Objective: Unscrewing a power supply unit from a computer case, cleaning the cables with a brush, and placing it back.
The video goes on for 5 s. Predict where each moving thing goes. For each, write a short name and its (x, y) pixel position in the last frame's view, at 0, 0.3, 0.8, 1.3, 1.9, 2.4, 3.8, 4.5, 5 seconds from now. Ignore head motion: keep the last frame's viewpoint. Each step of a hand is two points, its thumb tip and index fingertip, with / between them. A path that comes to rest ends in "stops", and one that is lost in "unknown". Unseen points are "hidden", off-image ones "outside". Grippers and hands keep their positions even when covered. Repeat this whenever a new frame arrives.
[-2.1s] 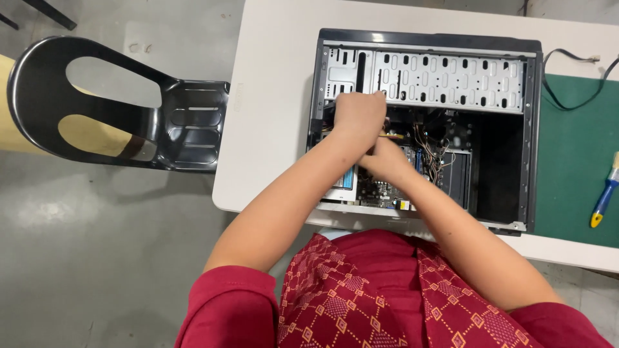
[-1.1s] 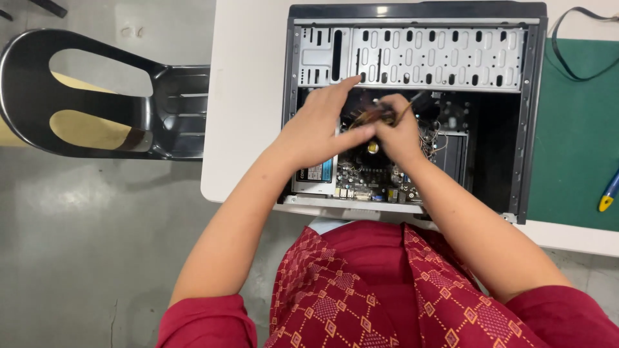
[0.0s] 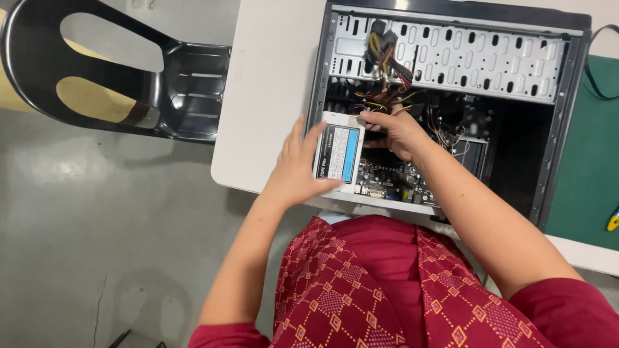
open black computer case: (443, 114) (443, 114) (443, 114) (443, 114) (443, 114) (443, 114) (433, 122) (444, 126) (442, 126)
bundle of power supply cables: (387, 82) (374, 86) (377, 90) (412, 107) (426, 109) (410, 104) (412, 113) stops
left hand: (342, 185)/(326, 121) (333, 203)/(339, 140) (326, 204)/(363, 142) (368, 177)/(367, 123) (435, 129)/(413, 134) (402, 106)/(397, 110) (330, 113)/(311, 86) (334, 200)/(309, 151) (329, 200)/(316, 154)
right hand: (362, 115)/(374, 101) (342, 122)/(355, 103) (353, 122)/(359, 114) (415, 108)/(410, 119) (392, 134)/(393, 141) (410, 109)/(407, 113) (535, 174)/(546, 185) (330, 127)/(342, 118) (334, 121)/(338, 117)

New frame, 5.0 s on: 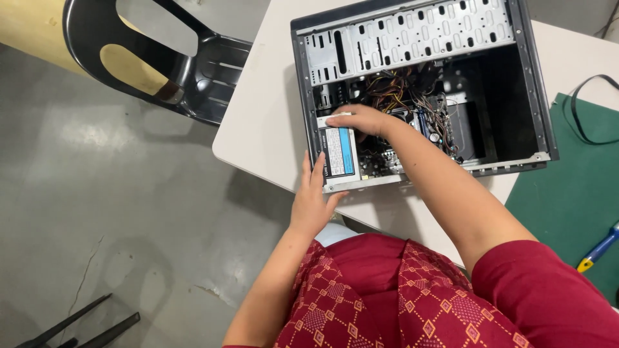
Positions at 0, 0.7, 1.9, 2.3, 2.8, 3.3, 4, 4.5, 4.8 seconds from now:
open black computer case: (421, 89) (420, 87) (416, 103) (416, 102) (417, 105) (418, 103) (416, 105) (418, 102) (421, 105)
left hand: (346, 191)/(320, 152) (357, 188)/(332, 138) (377, 123)/(356, 110) (371, 120)/(355, 113) (368, 128)/(353, 118) (374, 125)/(351, 117) (358, 206)/(367, 133) (361, 198)/(365, 130) (359, 203)/(370, 133)
right hand: (327, 122)/(330, 120) (332, 110)/(336, 114) (358, 193)/(351, 195) (353, 202)/(351, 196) (355, 203)/(352, 200) (357, 201)/(355, 200) (359, 196)/(354, 201) (362, 194)/(357, 197) (403, 201)/(398, 201)

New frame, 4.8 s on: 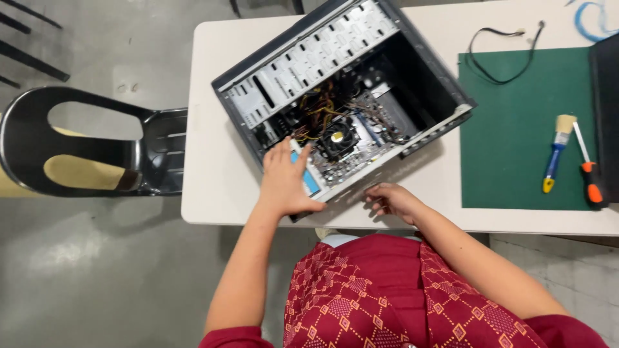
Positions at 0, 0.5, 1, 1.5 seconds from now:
silver power supply unit with blue label: (300, 174) (306, 164) (311, 160) (312, 159)
left hand: (327, 210)/(309, 146) (352, 176)/(315, 140) (329, 154)/(317, 149) (325, 154)/(320, 151)
right hand: (370, 192)/(367, 194) (505, 162)/(499, 160) (447, 126)/(445, 104) (450, 116)/(448, 118)

